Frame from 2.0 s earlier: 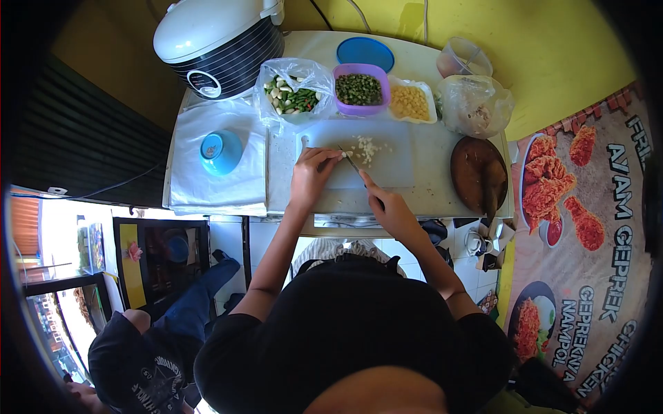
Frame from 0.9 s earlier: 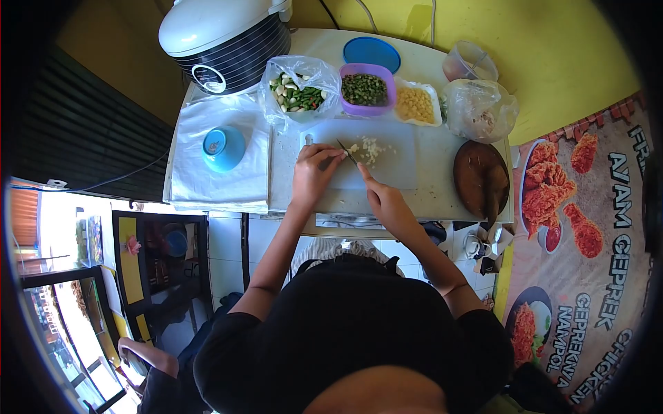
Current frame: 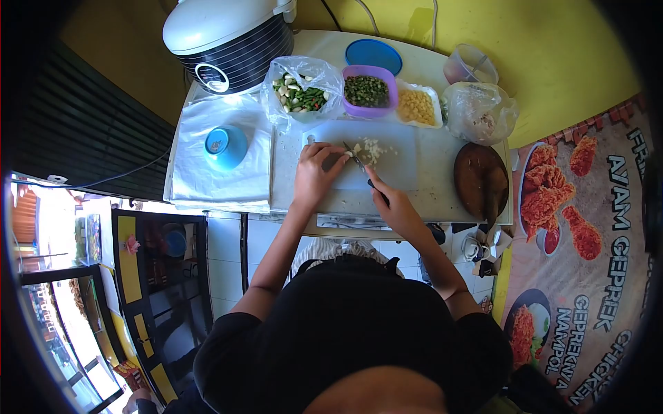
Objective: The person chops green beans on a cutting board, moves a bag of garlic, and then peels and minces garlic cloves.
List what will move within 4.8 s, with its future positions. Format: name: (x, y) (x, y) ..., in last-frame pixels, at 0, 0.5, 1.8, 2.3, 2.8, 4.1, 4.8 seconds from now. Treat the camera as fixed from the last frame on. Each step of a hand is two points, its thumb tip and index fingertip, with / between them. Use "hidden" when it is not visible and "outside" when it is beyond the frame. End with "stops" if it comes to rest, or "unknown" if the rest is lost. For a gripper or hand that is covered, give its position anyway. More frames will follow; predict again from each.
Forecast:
black-handled kitchen knife: (366, 172) (371, 175) (363, 174) (374, 180) (401, 162) (399, 174) (380, 180)
left hand: (344, 159)/(340, 152) (344, 160)/(342, 154) (343, 162)/(341, 157) (341, 156)/(336, 152) (348, 147)/(345, 137) (360, 150)/(357, 146) (350, 169)/(347, 160)
right hand: (373, 193)/(368, 167) (378, 196)/(375, 168) (369, 199)/(364, 168) (381, 199)/(375, 171) (402, 182)/(401, 155) (402, 192)/(400, 166) (386, 200)/(382, 174)

